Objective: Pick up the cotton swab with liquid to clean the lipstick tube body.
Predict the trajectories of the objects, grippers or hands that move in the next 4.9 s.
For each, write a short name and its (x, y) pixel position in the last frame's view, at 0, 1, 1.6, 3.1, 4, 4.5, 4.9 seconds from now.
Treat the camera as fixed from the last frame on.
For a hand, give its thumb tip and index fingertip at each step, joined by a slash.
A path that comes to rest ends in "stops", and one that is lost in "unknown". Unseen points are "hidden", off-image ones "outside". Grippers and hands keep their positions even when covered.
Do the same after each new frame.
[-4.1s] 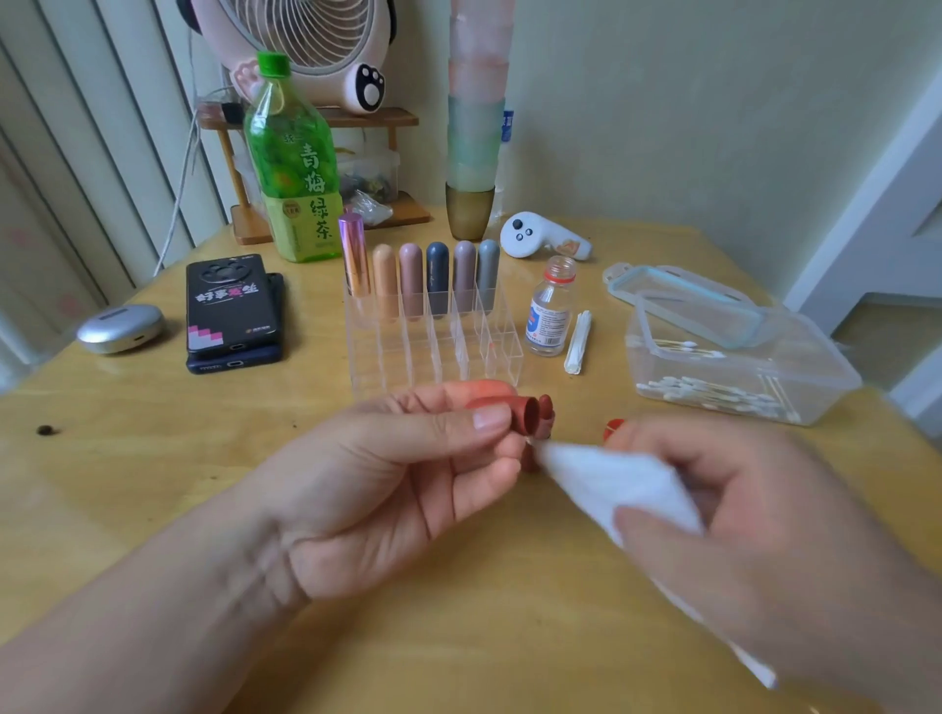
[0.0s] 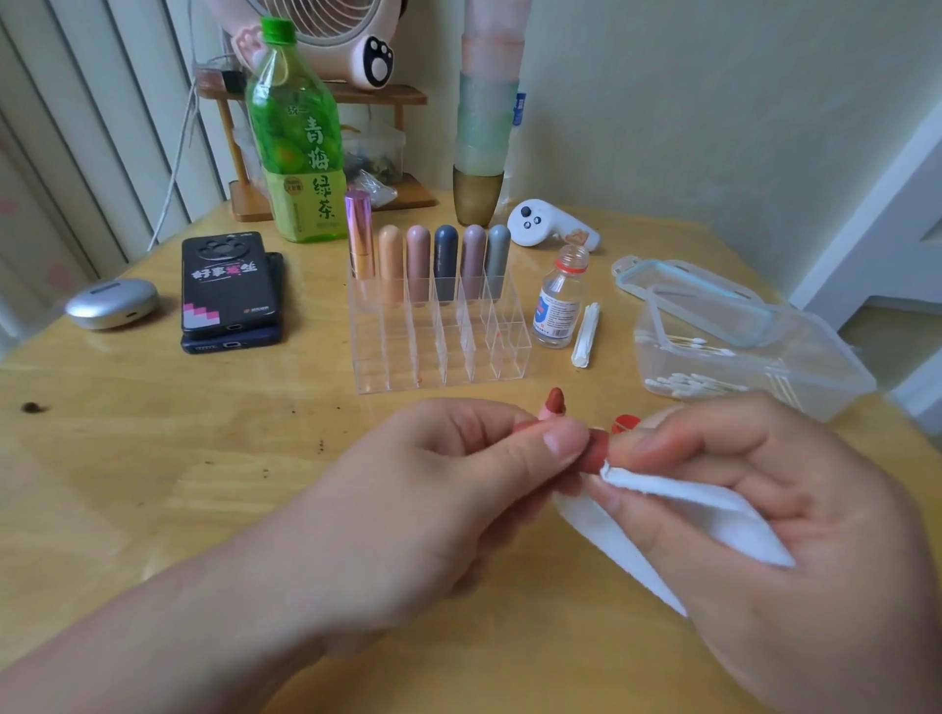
red lipstick cap: (586, 449) (553, 448) (555, 483) (527, 448) hidden hidden (476, 410)
open red lipstick with pink sleeve: (553, 408) (553, 408) (553, 408) (553, 408) (553, 408) (557, 425) (539, 365)
white tissue: (692, 523) (632, 559) (680, 533) (624, 491) (643, 551) (682, 601) (660, 462)
left hand: (593, 442)/(586, 520) (578, 469)/(553, 491) (575, 437)/(549, 536) (543, 492)/(550, 453) (483, 418)/(495, 392) (577, 458)/(552, 335) (556, 402)/(512, 252)
right hand: (567, 532)/(612, 462) (595, 494)/(625, 475) (585, 508)/(623, 509) (663, 416)/(677, 414) (623, 460)/(631, 459) (617, 519)/(651, 534) (693, 394)/(691, 411)

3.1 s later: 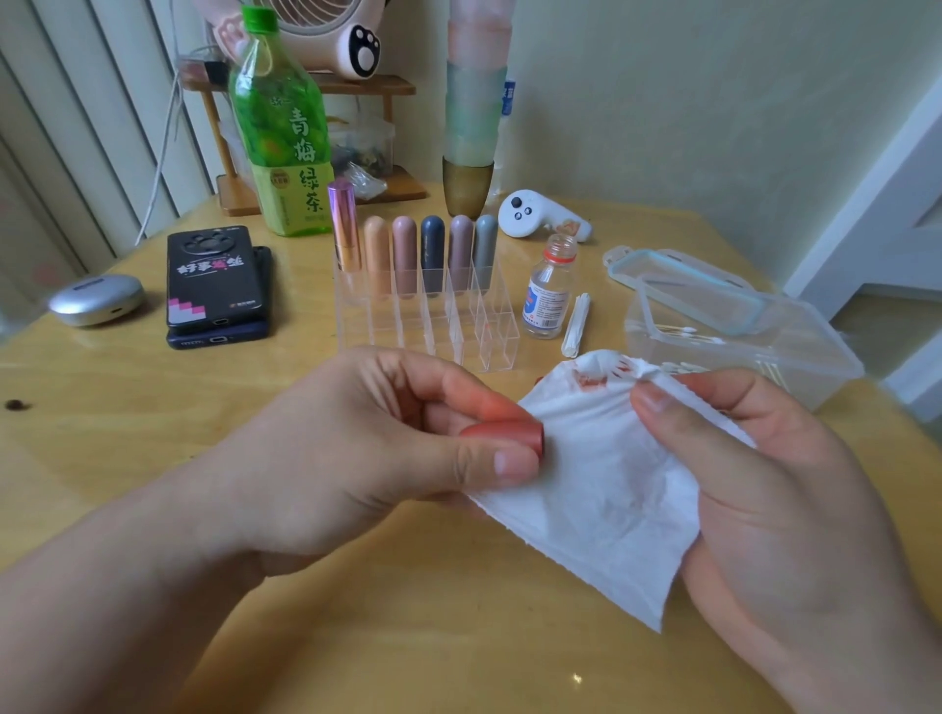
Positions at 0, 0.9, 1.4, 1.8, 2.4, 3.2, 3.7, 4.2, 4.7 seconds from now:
red lipstick cap: (505, 436) hidden hidden (455, 401) stops
open red lipstick with pink sleeve: (538, 399) (538, 399) (539, 413) (514, 351) (557, 378) (586, 396) (596, 414) (605, 436) (607, 449)
white tissue: (606, 478) (626, 538) (662, 586) (641, 449) (675, 478) (631, 527) (626, 547) (665, 545) (644, 585)
left hand: (523, 480)/(530, 441) (470, 409)/(482, 382) (563, 447)/(538, 324) (538, 390)/(492, 239) (586, 471)/(547, 428) (586, 464)/(587, 440) (581, 475)/(583, 455) (593, 480)/(596, 523) (610, 514)/(589, 518)
right hand: (645, 402)/(659, 400) (605, 447)/(615, 447) (598, 506)/(633, 521) (673, 380)/(672, 397) (609, 443)/(615, 448) (594, 422)/(572, 413) (602, 443)/(568, 447) (628, 455)/(587, 461) (623, 458)/(595, 469)

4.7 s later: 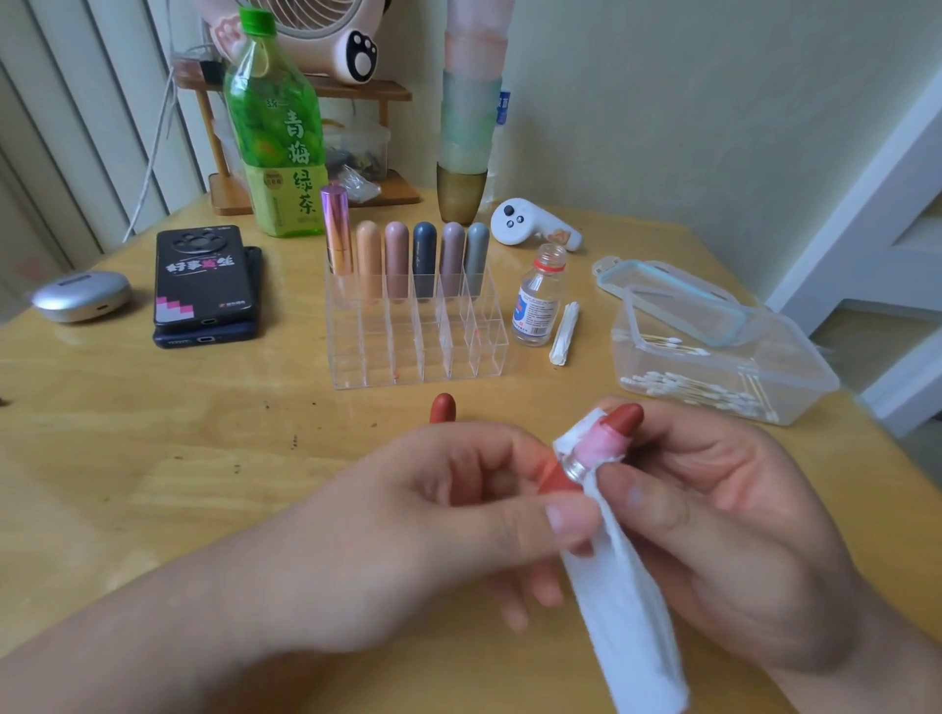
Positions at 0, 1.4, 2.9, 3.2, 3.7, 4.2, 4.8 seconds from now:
open red lipstick with pink sleeve: (586, 456) (615, 484) (618, 468) (619, 460) (612, 459) (615, 448) (609, 454)
white tissue: (621, 589) (651, 605) (663, 591) (668, 581) (661, 578) (657, 566) (655, 568)
left hand: (590, 520)/(570, 523) (587, 522)/(591, 558) (599, 549)/(554, 473) (592, 510)/(579, 493) (591, 534)/(565, 483) (582, 506)/(565, 460) (593, 514)/(562, 452)
right hand: (604, 465)/(577, 475) (632, 487)/(615, 460) (612, 506)/(612, 469) (626, 487)/(605, 457) (629, 492)/(618, 461) (632, 485)/(617, 445) (623, 497)/(610, 449)

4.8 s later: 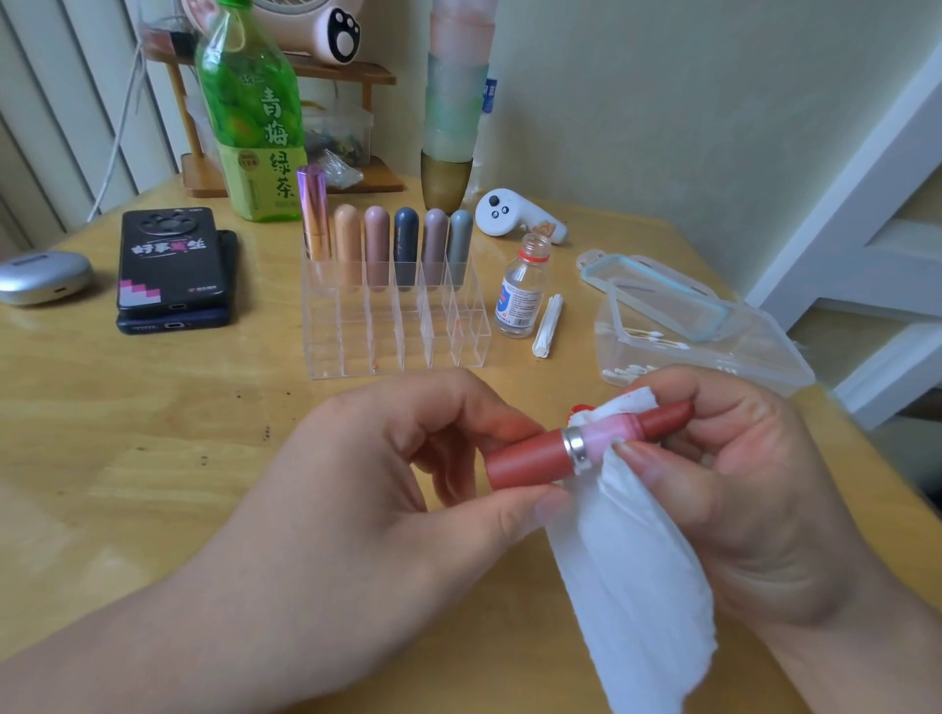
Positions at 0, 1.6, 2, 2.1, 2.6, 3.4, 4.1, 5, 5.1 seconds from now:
open red lipstick with pink sleeve: (589, 443) (543, 437) (499, 331) (531, 355) (527, 380) (484, 340) (534, 419) (522, 406) (518, 402)
white tissue: (633, 559) (580, 572) (591, 542) (594, 533) (605, 500) (558, 580) stops
wooden cotton swab: hidden hidden hidden hidden hidden hidden (601, 372) (633, 373) (627, 377)
left hand: (572, 505)/(542, 442) (576, 539)/(502, 460) (521, 422)/(523, 424) (542, 449)/(549, 439) (550, 473)/(519, 441) (506, 404)/(493, 388) (547, 457)/(534, 464) (518, 451)/(533, 449) (522, 455)/(531, 451)
right hand: (602, 488)/(590, 439) (561, 468)/(540, 478) unknown

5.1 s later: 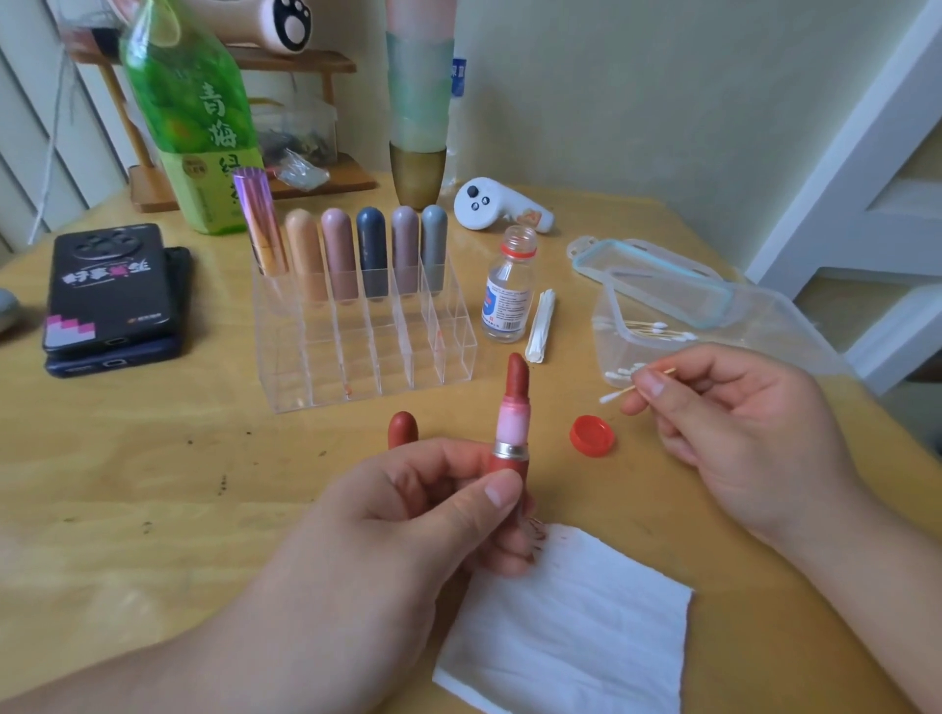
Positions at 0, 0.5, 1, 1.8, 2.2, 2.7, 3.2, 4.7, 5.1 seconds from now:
open red lipstick with pink sleeve: (512, 434) (527, 445) (527, 447) (527, 447) (528, 454) (528, 453) (530, 458) (523, 476) (541, 457)
wooden cotton swab: (637, 386) (626, 407) (626, 406) (632, 394) (633, 428) (603, 453) (607, 453) (602, 464) (616, 454)
left hand: (521, 505)/(532, 491) (529, 518)/(539, 500) (532, 516)/(541, 501) (534, 518)/(539, 494) (556, 555)/(544, 510) (564, 577)/(544, 515) (560, 555)/(578, 503) (576, 577)/(576, 514) (548, 546)/(572, 510)
right hand: (650, 379)/(641, 389) (626, 394)/(632, 410) (624, 396)/(625, 409) (637, 385)/(635, 393) (674, 461)/(654, 433) (639, 467)/(647, 456) (641, 467)/(644, 460) (625, 474)/(629, 474) (643, 463)/(644, 470)

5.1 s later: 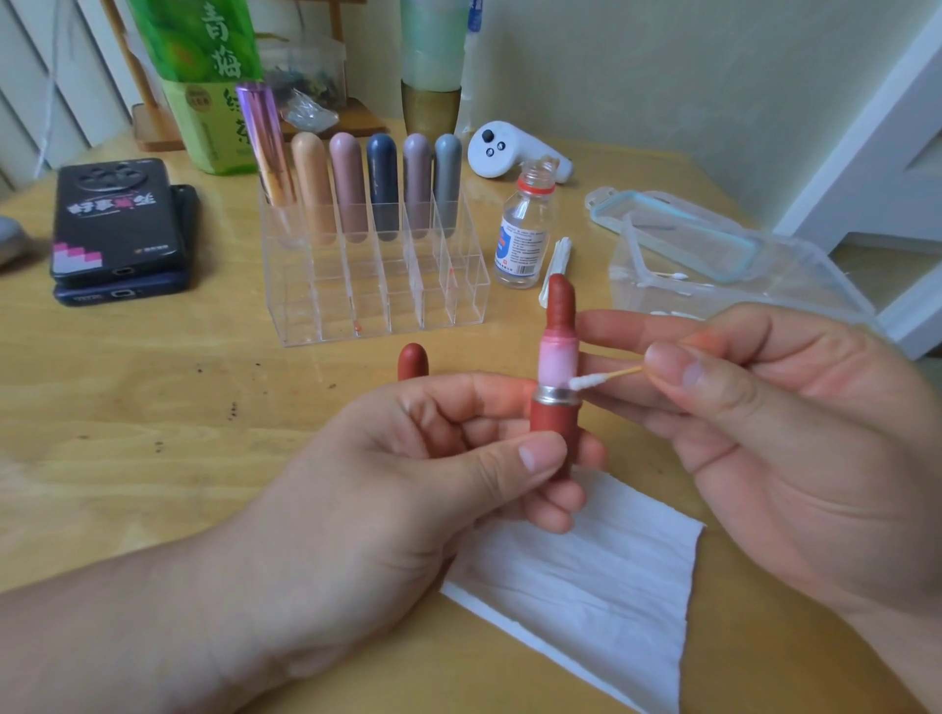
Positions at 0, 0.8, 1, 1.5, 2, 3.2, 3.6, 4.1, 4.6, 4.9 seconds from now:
red lipstick cap: (414, 362) (414, 362) (414, 362) (414, 362) (414, 362) hidden hidden (415, 284) (487, 410) (512, 423)
open red lipstick with pink sleeve: (556, 377) (558, 378) (557, 384) (558, 382) (554, 380) (481, 346) stops
wooden cotton swab: (636, 369) (629, 384) (623, 387) (627, 384) (635, 379) (630, 352) (632, 355) (666, 349) (644, 408) (610, 449)
left hand: (561, 462)/(586, 433) (563, 447)/(584, 434) (584, 472)/(586, 427) (586, 477)/(582, 435) (556, 460)/(580, 429) (496, 381)/(485, 370) (502, 398)/(470, 297) (418, 284)/(420, 302) (484, 400)/(495, 402) (500, 434)/(522, 423)
right hand: (665, 378)/(665, 386) (658, 376)/(658, 389) (656, 389)/(656, 395) (661, 390)/(657, 391) (667, 381)/(668, 385) (663, 365)/(659, 360) (662, 368)/(652, 368) (721, 370)/(696, 356) (669, 406)/(715, 424) (628, 465)/(618, 427)

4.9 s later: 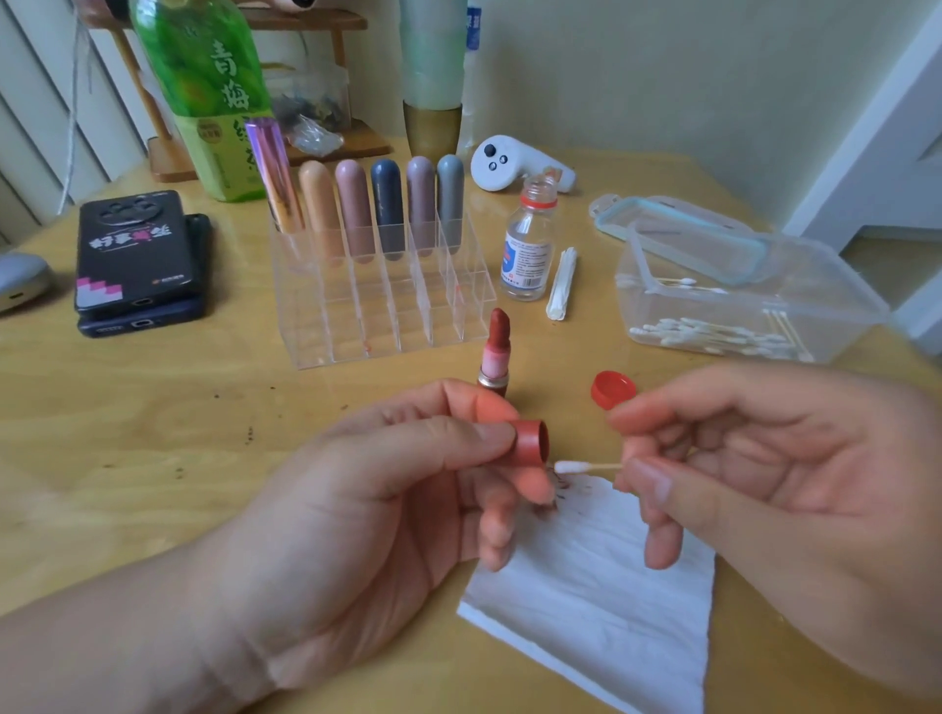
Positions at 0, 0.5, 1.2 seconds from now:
red lipstick cap: (521, 443) (534, 452) (544, 460)
wooden cotton swab: (620, 467) (619, 447) (603, 467)
left hand: (509, 455)/(531, 442) (528, 464)/(544, 459) (553, 474)/(555, 470)
right hand: (639, 482)/(627, 445) (627, 477)/(624, 460) (622, 474)/(635, 504)

